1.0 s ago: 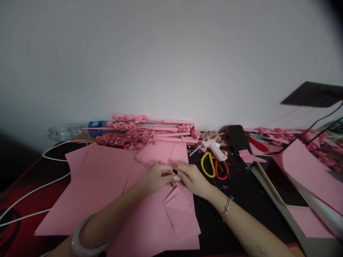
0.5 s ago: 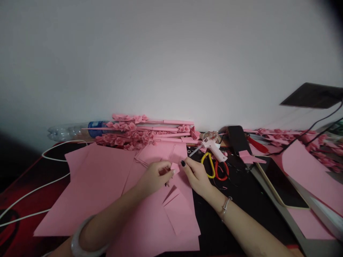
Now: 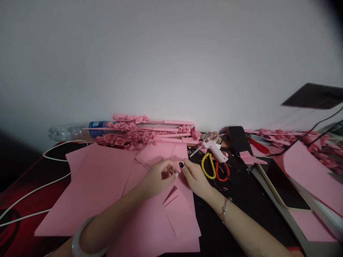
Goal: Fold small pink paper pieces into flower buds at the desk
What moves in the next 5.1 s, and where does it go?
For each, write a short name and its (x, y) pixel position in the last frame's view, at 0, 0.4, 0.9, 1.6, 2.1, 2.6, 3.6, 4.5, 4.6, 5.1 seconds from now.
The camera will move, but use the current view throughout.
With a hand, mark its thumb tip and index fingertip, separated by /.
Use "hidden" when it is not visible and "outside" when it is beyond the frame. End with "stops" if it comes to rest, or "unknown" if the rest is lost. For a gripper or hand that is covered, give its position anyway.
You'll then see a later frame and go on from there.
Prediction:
small folded pink paper piece: (176, 170) (173, 167) (173, 168) (170, 166) (173, 169) (174, 173) (174, 174) stops
left hand: (174, 175)/(174, 173) (175, 168)/(177, 171) (175, 165)/(177, 170) (173, 161)/(174, 166) (178, 171)/(177, 175) (179, 178)/(177, 183) (177, 179)/(175, 188) (178, 175)/(175, 185) stops
right hand: (181, 166)/(185, 174) (180, 167)/(182, 174) (181, 167)/(172, 163) (181, 173)/(169, 161) (179, 169)/(176, 169) (178, 170)/(179, 177) (175, 173)/(171, 172) (182, 168)/(176, 169) (180, 168)/(180, 170) (179, 168)/(182, 177)

